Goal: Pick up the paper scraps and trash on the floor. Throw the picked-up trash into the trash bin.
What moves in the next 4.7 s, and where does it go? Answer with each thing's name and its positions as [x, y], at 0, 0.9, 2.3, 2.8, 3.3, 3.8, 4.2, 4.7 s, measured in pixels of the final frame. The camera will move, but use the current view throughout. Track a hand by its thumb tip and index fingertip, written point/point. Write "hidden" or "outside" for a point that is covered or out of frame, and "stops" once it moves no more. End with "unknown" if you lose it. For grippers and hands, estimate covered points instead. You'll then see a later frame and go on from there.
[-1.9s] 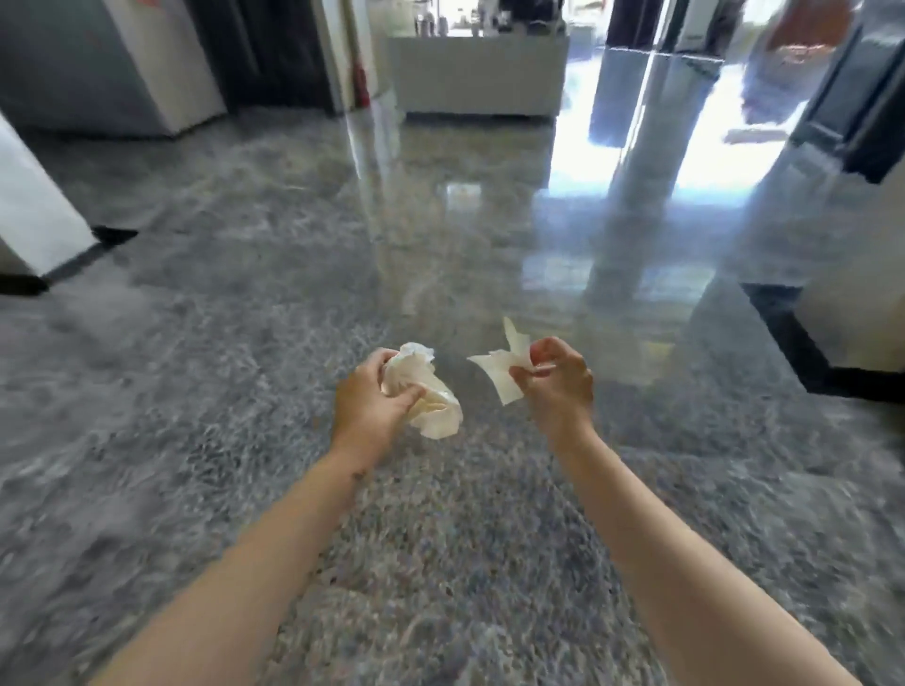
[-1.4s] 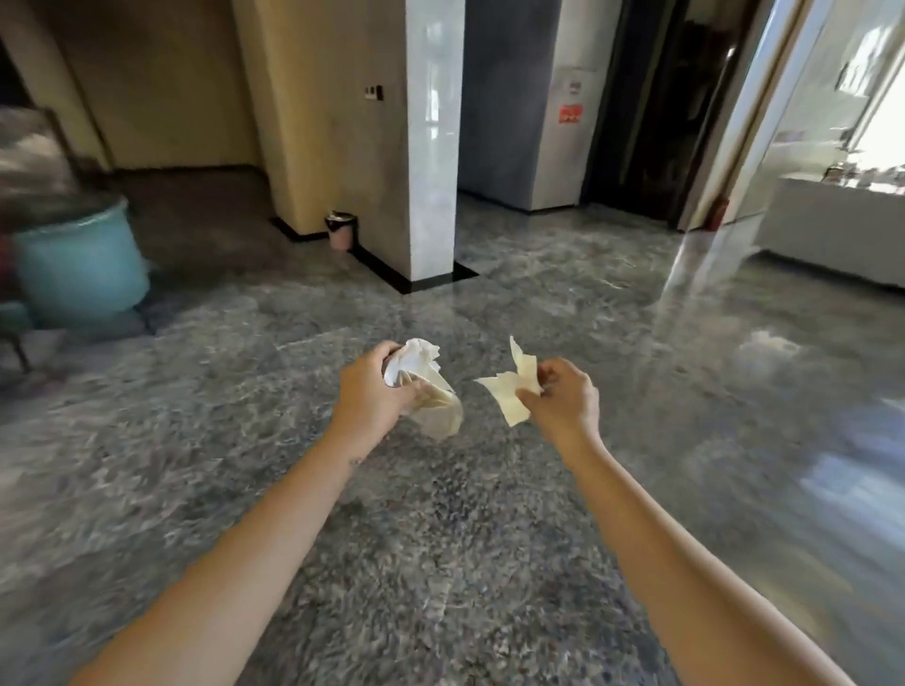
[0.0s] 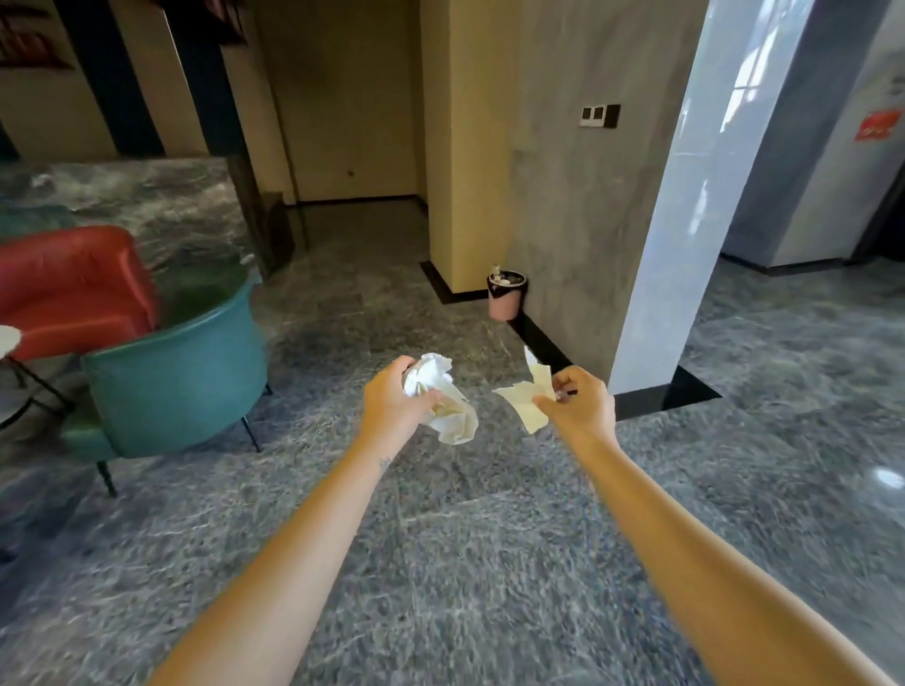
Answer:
crumpled white tissue: [441, 396] [461, 230] [503, 207] [508, 249] [509, 266] hidden hidden hidden
large torn cream paper piece: [529, 395] [488, 232] [517, 214] [518, 252] [511, 267] hidden hidden hidden
left hand: [442, 390]/[428, 374] [461, 227]/[456, 223] [503, 205]/[502, 204] [509, 246]/[508, 247] [508, 265]/[507, 268] [520, 245]/[521, 245] [527, 209]/[530, 208] [458, 170]/[462, 171]
right hand: [534, 396]/[548, 391] [490, 234]/[495, 231] [518, 216]/[520, 214] [518, 252]/[520, 252] [510, 265]/[517, 268] [525, 245]/[525, 244] [527, 210]/[529, 210] [446, 170]/[447, 170]

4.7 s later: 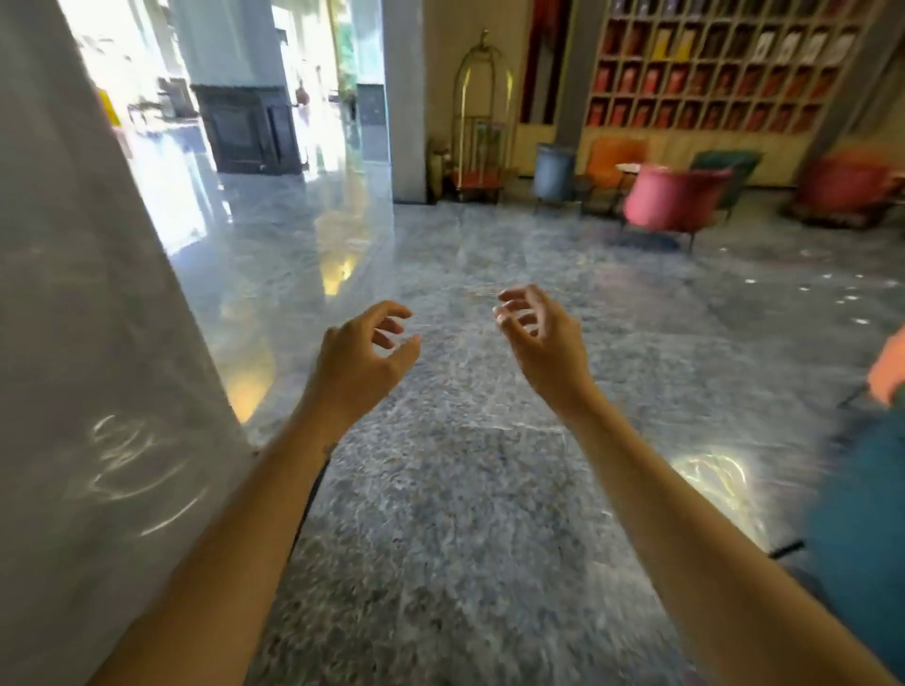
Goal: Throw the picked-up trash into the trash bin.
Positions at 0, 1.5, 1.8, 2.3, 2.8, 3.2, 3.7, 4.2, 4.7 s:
left hand: [423, 336]/[414, 320] [828, 201]/[830, 195] [833, 192]/[834, 189] [854, 172]/[856, 170] outside outside outside outside outside
right hand: [495, 311]/[495, 303] [868, 211]/[877, 212] [869, 199]/[874, 200] [884, 177]/[888, 178] outside outside outside outside outside

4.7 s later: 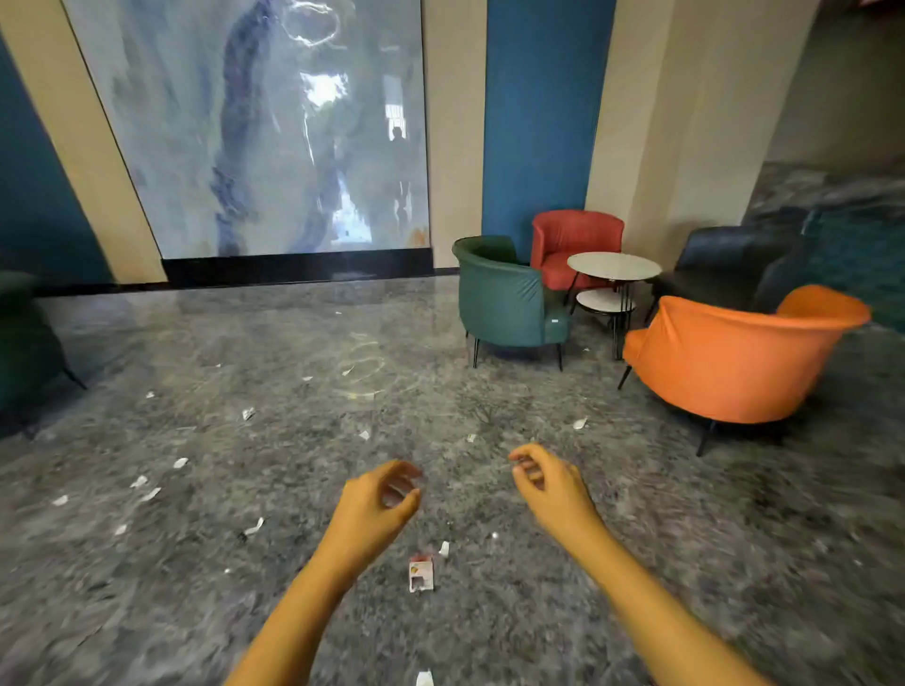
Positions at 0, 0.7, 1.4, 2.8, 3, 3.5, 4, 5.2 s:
left hand: [418, 492]/[425, 483] [416, 279]/[417, 277] [382, 226]/[383, 223] [412, 195]/[414, 193] [427, 191]/[429, 190] [467, 192]/[468, 190] [478, 202]/[479, 202] [459, 292]/[463, 294]
right hand: [515, 466]/[509, 459] [457, 271]/[454, 270] [406, 228]/[404, 227] [427, 200]/[428, 200] [441, 195]/[442, 195] [469, 198]/[472, 197] [468, 209]/[471, 209] [457, 296]/[462, 297]

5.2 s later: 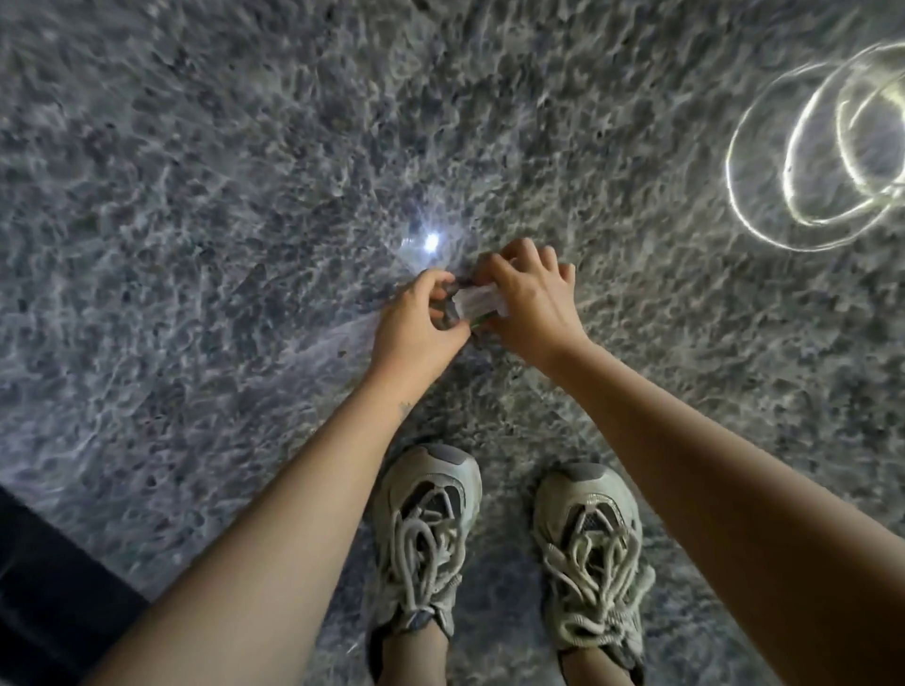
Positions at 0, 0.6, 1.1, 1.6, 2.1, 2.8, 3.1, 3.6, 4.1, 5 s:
small wrapper with green stripe: [477, 303] [786, 269] hidden hidden hidden hidden outside outside outside hidden
left hand: [467, 317]/[458, 277] [752, 318]/[809, 158] unknown
right hand: [487, 318]/[484, 269] [700, 334]/outside unknown

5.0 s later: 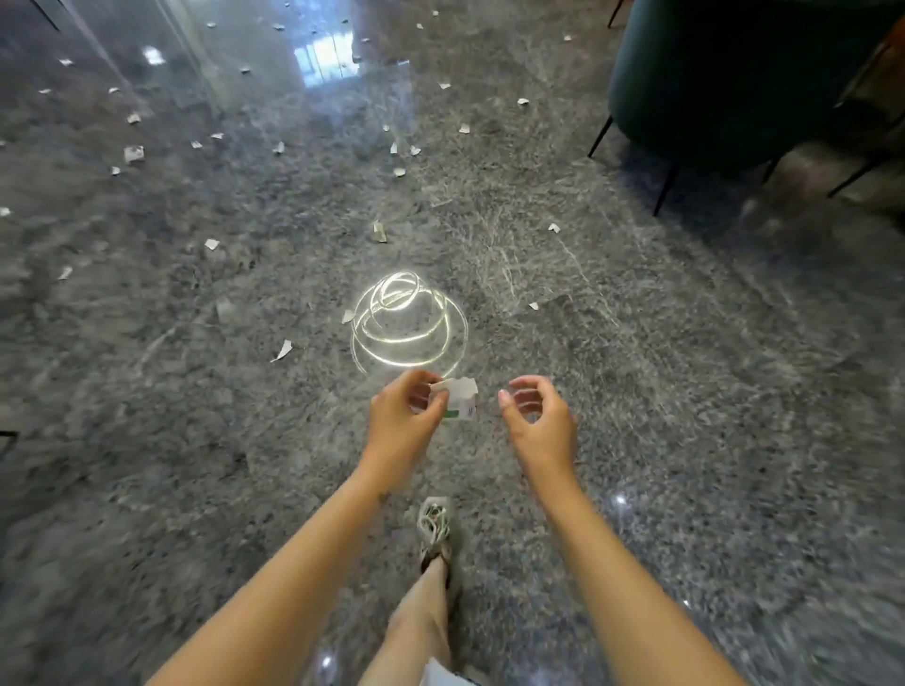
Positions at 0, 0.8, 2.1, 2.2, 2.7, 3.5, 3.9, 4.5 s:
small wrapper with green stripe: [454, 406] [499, 196] [513, 269] [517, 251] [511, 183] [526, 226] [511, 204] [457, 217]
small white paper scrap: [458, 389] [500, 186] [513, 263] [513, 246] hidden hidden hidden hidden
small white paper scrap: [533, 306] [533, 306] [521, 258] [518, 238] [515, 175] [526, 221] [509, 199] hidden
notched white paper scrap: [553, 228] [553, 228] [553, 228] [553, 228] [553, 228] [551, 231] [527, 197] [477, 143]
left hand: [445, 392]/[444, 392] [492, 192]/[494, 190] [509, 269]/[511, 264] [513, 250]/[514, 246] [515, 185]/[514, 177] [523, 227]/[522, 224] [507, 207]/[507, 201] [481, 151]/[478, 144]
right hand: [498, 391]/[508, 389] [573, 224]/[581, 213] [520, 260]/[523, 253] [517, 242]/[521, 233] [517, 181]/[521, 171] [548, 231]/[552, 227] [520, 199]/[523, 195] [469, 146]/[472, 138]

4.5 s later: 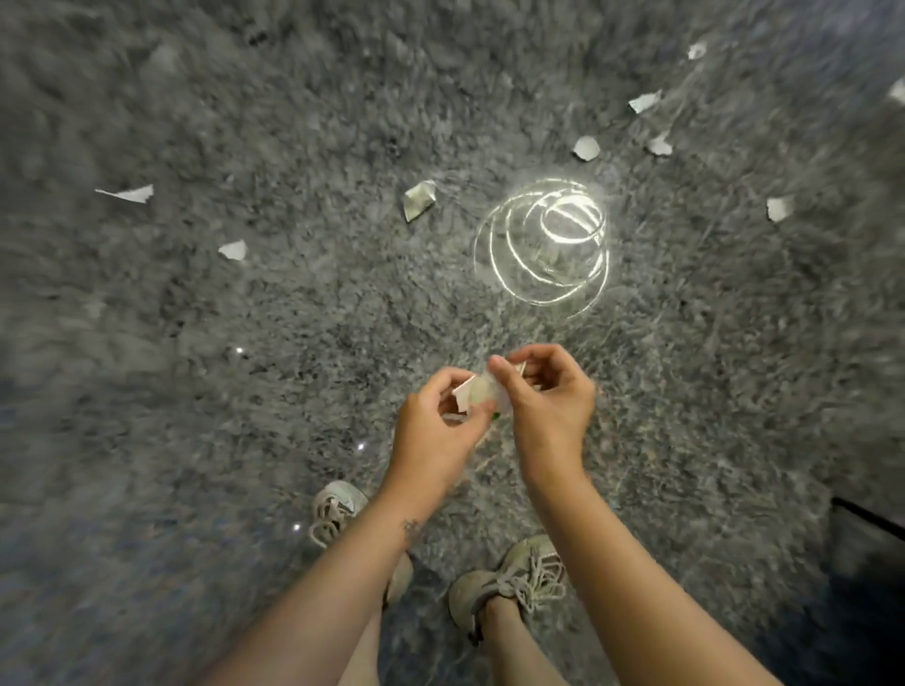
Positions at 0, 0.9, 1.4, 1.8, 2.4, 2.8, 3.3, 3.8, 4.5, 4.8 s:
small wrapper with green stripe: [358, 390] outside [45, 205] [107, 245] [65, 196] [76, 204] [9, 174] outside outside outside
notched white paper scrap: [505, 382] outside [21, 193] [88, 236] [42, 188] [53, 199] outside outside hidden hidden
small white paper scrap: [233, 250] [233, 250] [233, 250] [236, 248] [121, 182] [137, 197] [37, 147] outside hidden hidden
long pointed paper scrap: [131, 194] [131, 194] [131, 194] [131, 194] [131, 194] [131, 200] [46, 160] outside outside outside
left hand: [496, 399]/[491, 392] outside [34, 205]/[27, 200] [101, 248]/[92, 240] [61, 202]/[47, 196] [70, 210]/[61, 205] [2, 176]/outside outside outside outside
right hand: [488, 359]/[508, 362] [58, 216]/[77, 170] [178, 226]/[189, 204] [232, 254]/[239, 241] [122, 190]/[124, 182] [136, 205]/[137, 187] [25, 159]/[33, 153] outside outside outside

